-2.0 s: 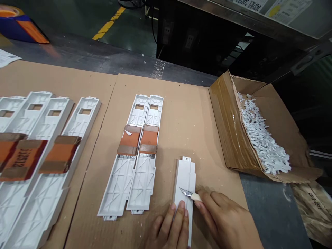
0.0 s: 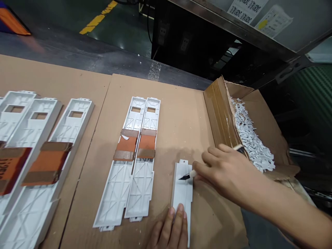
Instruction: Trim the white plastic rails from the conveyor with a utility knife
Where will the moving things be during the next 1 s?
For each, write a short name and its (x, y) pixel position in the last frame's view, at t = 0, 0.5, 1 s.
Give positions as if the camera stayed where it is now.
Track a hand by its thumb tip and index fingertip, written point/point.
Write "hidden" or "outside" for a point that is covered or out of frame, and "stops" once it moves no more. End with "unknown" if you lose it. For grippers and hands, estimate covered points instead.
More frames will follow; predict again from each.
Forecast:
utility knife with cream handle: (209, 164) (258, 228) outside
white ribbed plastic rail with one window: (182, 206) (186, 226) outside
left hand: (190, 242)/(186, 214) outside outside
right hand: (199, 172)/(202, 172) (260, 234)/(247, 216) outside/(286, 236)

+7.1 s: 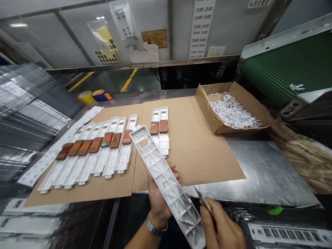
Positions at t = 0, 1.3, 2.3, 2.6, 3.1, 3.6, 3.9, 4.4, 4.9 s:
utility knife with cream handle: (206, 205) (230, 187) (172, 211) (171, 213) (171, 213) (170, 214) (173, 211) (188, 205) (185, 196)
white ribbed plastic rail with one window: (167, 187) (167, 207) (157, 181) (154, 182) (151, 181) (151, 181) (149, 181) (161, 185) (167, 205)
left hand: (154, 168)/(172, 166) (172, 188)/(195, 204) (148, 177)/(160, 166) (148, 179)/(159, 166) (144, 180)/(155, 167) (144, 182)/(155, 167) (143, 182)/(154, 168) (157, 172)/(172, 174) (169, 186)/(182, 212)
right hand: (207, 209)/(202, 200) (230, 187)/(219, 181) (178, 214)/(173, 205) (180, 216)/(173, 208) (178, 215)/(172, 207) (179, 215)/(172, 207) (179, 217)/(172, 207) (191, 210)/(183, 201) (190, 190)/(183, 192)

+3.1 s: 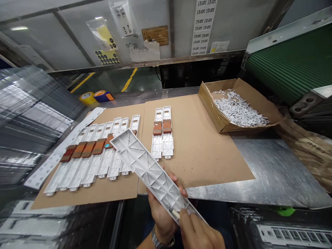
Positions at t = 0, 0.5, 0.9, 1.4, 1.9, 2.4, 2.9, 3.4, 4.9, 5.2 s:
utility knife with cream handle: (179, 216) (178, 217) (181, 215) (196, 209) (191, 199) (188, 197) (214, 153) (207, 150) stops
white ribbed plastic rail with one window: (158, 184) (158, 184) (156, 184) (169, 188) (175, 208) (171, 210) (161, 199) (122, 185) (151, 144) (152, 147)
left hand: (151, 183)/(161, 169) (151, 185)/(162, 169) (150, 185)/(161, 170) (164, 174)/(179, 176) (176, 188)/(192, 216) (175, 188)/(190, 216) (162, 178)/(178, 203) (125, 167)/(139, 162) (149, 138)/(155, 142) (147, 136)/(156, 143)
right hand: (187, 219)/(180, 210) (188, 219)/(181, 211) (188, 221)/(180, 210) (201, 215)/(192, 204) (199, 193)/(192, 195) (195, 190)/(188, 190) (216, 156)/(211, 150) (167, 172)/(160, 155) (227, 100)/(228, 99) (159, 137)/(157, 124)

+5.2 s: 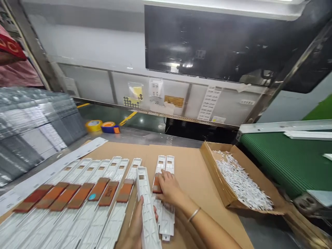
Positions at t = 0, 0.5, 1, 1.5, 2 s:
white ribbed plastic rail with one window: (148, 216) (148, 208) (145, 223) (150, 243) (155, 248)
orange taped weight block: (157, 183) (158, 183) (161, 178) (149, 244) outside
left hand: (146, 197)/(155, 209) (146, 197)/(155, 211) (143, 200)/(151, 205) (149, 229)/(149, 216) outside/(158, 234)
right hand: (158, 197)/(158, 178) (155, 187)/(159, 182) (161, 189)/(158, 171) outside/(146, 218) (157, 218)/(156, 212)

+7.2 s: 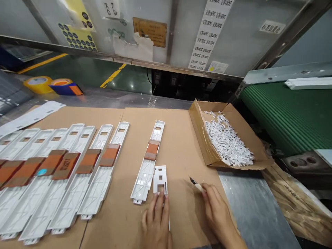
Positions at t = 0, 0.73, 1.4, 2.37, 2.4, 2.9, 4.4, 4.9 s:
utility knife with cream handle: (201, 189) (193, 185) (187, 182) (183, 182) (183, 182) (182, 177) (198, 172) (199, 185)
white plastic rail with a row of square holes: (161, 207) (162, 216) (165, 210) (167, 203) (166, 203) (166, 202) (166, 205) (193, 221)
left hand: (158, 227)/(166, 195) (139, 216)/(148, 191) (176, 211)/(174, 187) (173, 210)/(173, 191) (173, 210)/(173, 191) (176, 210)/(173, 191) (171, 213)/(178, 199) (185, 227)/(186, 209)
right hand: (204, 193)/(199, 187) (190, 188)/(185, 177) (186, 184)/(183, 177) (178, 179)/(181, 185) (178, 179)/(181, 185) (175, 173)/(182, 181) (192, 172)/(191, 171) unknown

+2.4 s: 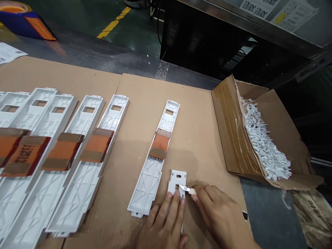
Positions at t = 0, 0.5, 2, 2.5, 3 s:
utility knife with cream handle: (200, 195) (200, 189) (228, 189) (225, 206) (222, 221)
white plastic rail with a row of square holes: (174, 214) (174, 213) (174, 218) outside hidden
left hand: (184, 228)/(185, 202) (187, 228)/(184, 201) (181, 230)/(192, 218) outside/(207, 242) unknown
right hand: (197, 194)/(197, 197) (194, 187)/(199, 193) (223, 191)/(216, 185) unknown

